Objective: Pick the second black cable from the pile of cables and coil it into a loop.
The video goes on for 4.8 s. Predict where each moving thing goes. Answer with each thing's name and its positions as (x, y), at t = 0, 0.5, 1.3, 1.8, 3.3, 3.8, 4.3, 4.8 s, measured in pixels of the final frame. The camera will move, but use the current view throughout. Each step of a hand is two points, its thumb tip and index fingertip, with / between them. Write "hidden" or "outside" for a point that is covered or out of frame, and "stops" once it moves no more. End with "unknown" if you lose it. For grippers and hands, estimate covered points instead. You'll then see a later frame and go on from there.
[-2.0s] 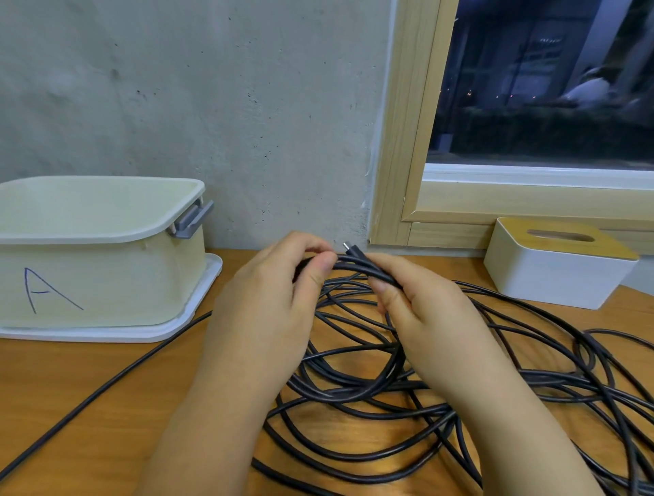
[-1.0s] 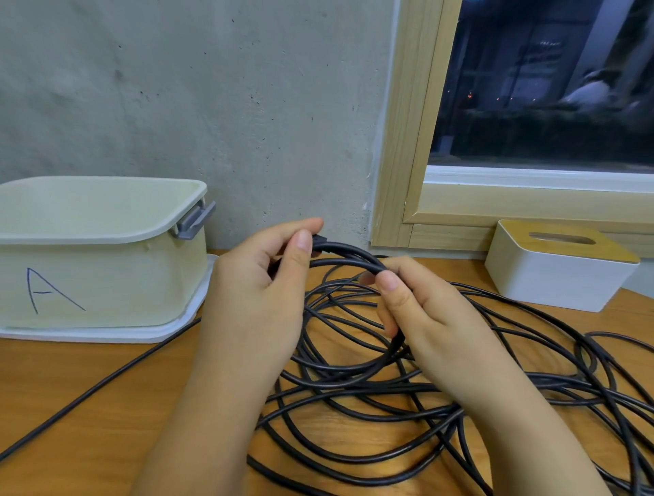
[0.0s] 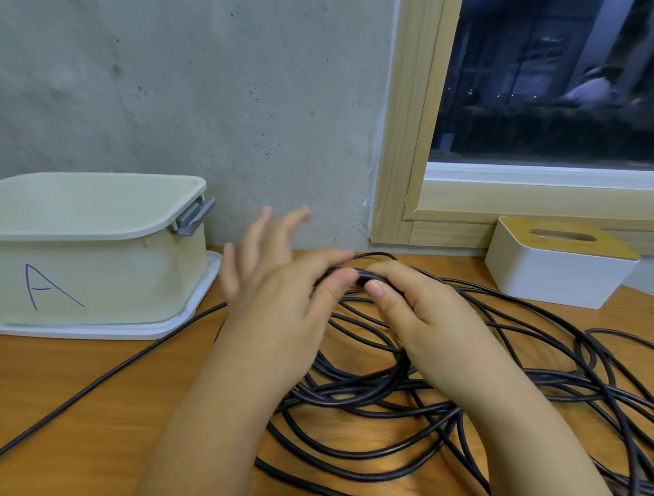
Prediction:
long black cable: (349, 337) (346, 321) (333, 332) (311, 277) (340, 332) (319, 275) (343, 329) (342, 297)
left hand: (361, 262)/(360, 245) (325, 247)/(355, 233) (342, 257)/(363, 234) (282, 194)/(299, 174) (361, 264)/(378, 208) (296, 206)/(320, 183) (357, 243)/(370, 200) (334, 221)/(357, 204)
right hand: (366, 284)/(344, 283) (367, 277)/(358, 277) (354, 280)/(324, 261) (376, 259)/(349, 226) (365, 276)/(337, 249) (362, 271)/(366, 222) (364, 276)/(335, 247) (368, 271)/(376, 229)

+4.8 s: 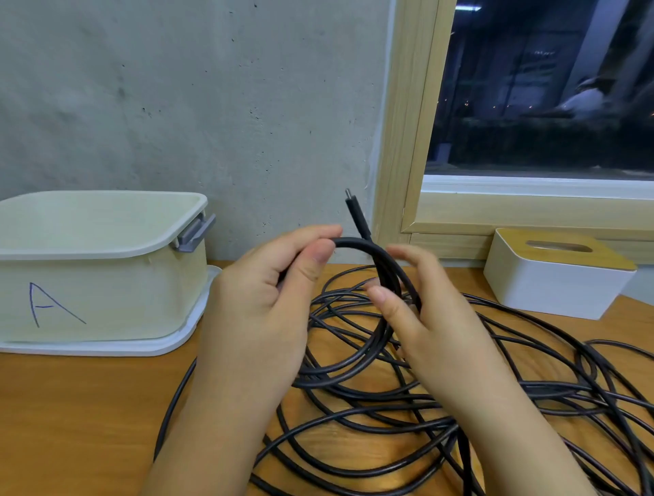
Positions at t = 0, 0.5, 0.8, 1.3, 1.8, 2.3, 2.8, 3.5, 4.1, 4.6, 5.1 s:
long black cable: (339, 315) (347, 343) (349, 352) (331, 320) (335, 361) (332, 316) (337, 352) (340, 335) (328, 308) (340, 360) (335, 308)
left hand: (330, 243)/(352, 226) (331, 256)/(330, 208) (360, 269)/(382, 251) (298, 243)/(328, 243) (351, 282)/(369, 242) (300, 242)/(320, 225) (342, 269)/(358, 241) (341, 267)/(351, 224) (299, 233)/(322, 217) (364, 287)/(373, 235) (323, 237)/(340, 214)
right hand: (365, 288)/(372, 246) (371, 288)/(343, 279) (345, 303)/(349, 283) (367, 291)/(350, 273) (345, 300)/(340, 291) (375, 280)/(357, 269) (351, 289)/(332, 265) (383, 283)/(355, 287) (359, 294)/(349, 268) (354, 299)/(338, 290) (357, 289)/(368, 263)

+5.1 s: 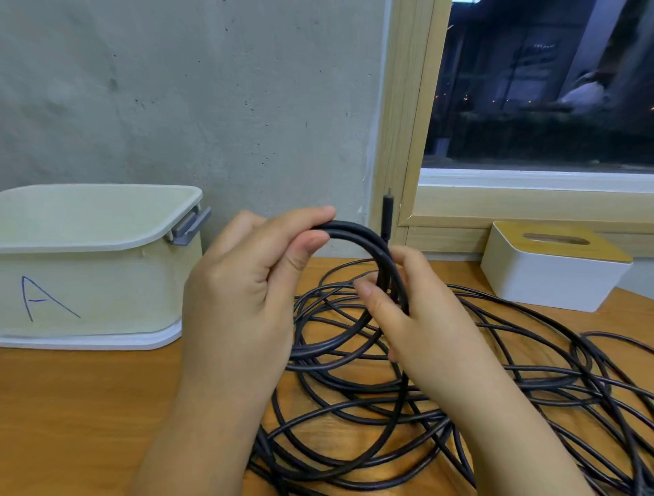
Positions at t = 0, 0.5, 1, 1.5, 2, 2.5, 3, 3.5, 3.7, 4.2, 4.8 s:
long black cable: (329, 299) (346, 348) (336, 343) (337, 329) (341, 318) (339, 332) (340, 311) (336, 315) (334, 345) (321, 309) (327, 313)
left hand: (316, 226)/(333, 203) (360, 277)/(377, 240) (357, 273)/(373, 236) (339, 263)/(348, 232) (355, 251)/(366, 224) (345, 262)/(356, 225) (336, 236)/(352, 207) (329, 241)/(349, 222) (358, 274)/(374, 230) (301, 227)/(326, 217) (324, 231)/(338, 222)
right hand: (352, 280)/(362, 254) (343, 302)/(343, 303) (341, 300)/(348, 281) (361, 283)/(360, 283) (359, 279)/(352, 271) (362, 277)/(344, 253) (378, 269)/(351, 250) (385, 272)/(352, 261) (348, 281)/(328, 267) (360, 273)/(353, 268) (376, 281)/(355, 267)

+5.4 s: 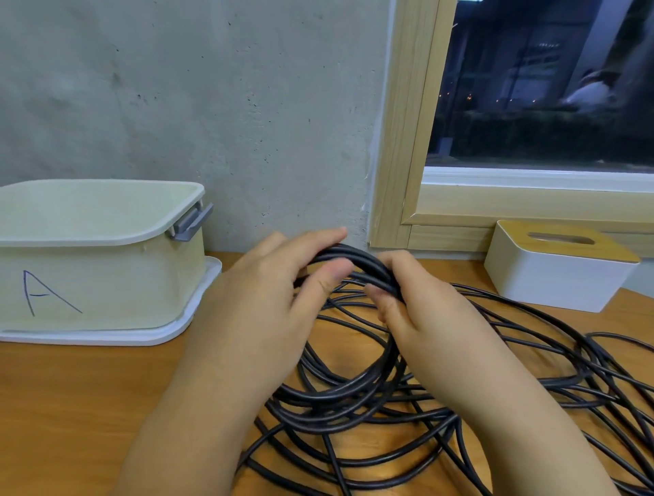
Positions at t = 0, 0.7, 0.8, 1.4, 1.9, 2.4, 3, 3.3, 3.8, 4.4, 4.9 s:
long black cable: (339, 335) (332, 310) (328, 307) (340, 342) (325, 301) (349, 339) (340, 320) (342, 326) (344, 321) (350, 335) (337, 307)
left hand: (351, 252)/(359, 222) (323, 231)/(346, 217) (322, 221)/(337, 204) (372, 268)/(375, 233) (310, 217)/(326, 209) (388, 282)/(363, 219) (344, 244)/(349, 207) (361, 270)/(351, 230) (355, 262)/(375, 234) (377, 284)/(391, 218) (327, 240)/(345, 215)
right hand: (360, 279)/(353, 266) (364, 287)/(360, 275) (370, 280)/(360, 279) (355, 282)/(347, 257) (370, 274)/(364, 285) (364, 282)/(336, 261) (360, 294)/(364, 286) (372, 284)/(369, 288) (374, 289)/(360, 263) (361, 284)/(342, 255) (374, 287)/(355, 222)

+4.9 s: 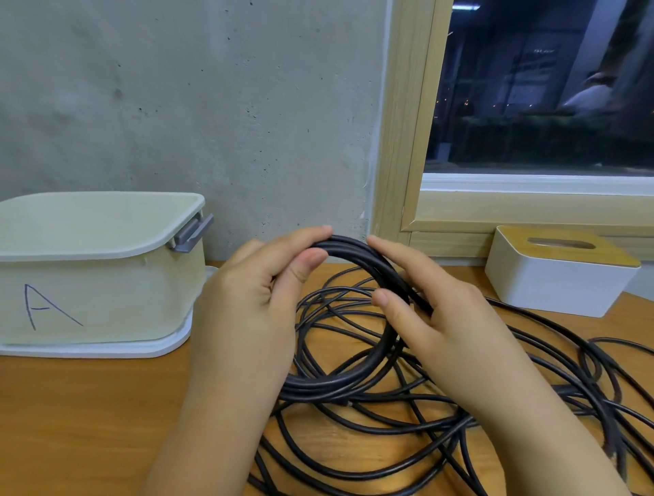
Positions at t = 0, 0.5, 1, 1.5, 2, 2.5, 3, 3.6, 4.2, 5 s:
long black cable: (337, 319) (343, 359) (322, 322) (326, 335) (306, 372) (193, 475) hidden hidden outside hidden
left hand: (326, 252)/(344, 226) (361, 289)/(382, 237) (317, 245)/(320, 202) (334, 267)/(344, 213) (369, 312)/(374, 255) (179, 379)/(236, 272) unknown
right hand: (374, 298)/(354, 234) (351, 300)/(329, 258) (361, 312)/(349, 274) (363, 288)/(362, 304) (330, 348)/(330, 319) (366, 440)/(365, 414) outside unknown

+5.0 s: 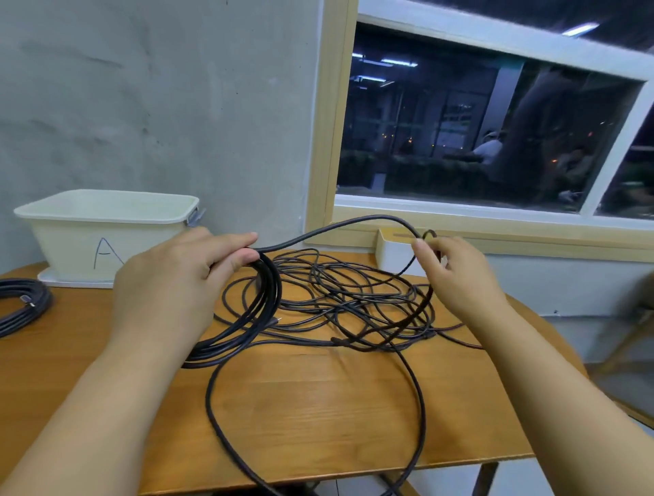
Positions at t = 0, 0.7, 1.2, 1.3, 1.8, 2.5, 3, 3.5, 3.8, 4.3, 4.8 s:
long black cable: (240, 312) (263, 314) (250, 326) (254, 329) (267, 315) (282, 316) (273, 285) (291, 278) (285, 282) (281, 310) (269, 309)
left hand: (252, 246)/(256, 232) (278, 255)/(281, 244) (267, 265)/(270, 252) (272, 270)/(275, 258) (287, 257)/(289, 247) (297, 262)/(302, 247) (264, 239)/(273, 233) (300, 243)/(305, 224) (295, 256)/(298, 231) (291, 272)/(302, 254) (275, 283)/(283, 263)
right hand: (415, 238)/(413, 250) (450, 269)/(428, 246) (399, 371)/(411, 357) (408, 364)/(408, 361) (471, 287)/(471, 275) (356, 274)/(362, 284) (292, 265)/(292, 279) (297, 248)/(307, 253) (291, 251)/(305, 255) (294, 275)/(300, 271) (300, 455)/(289, 433)

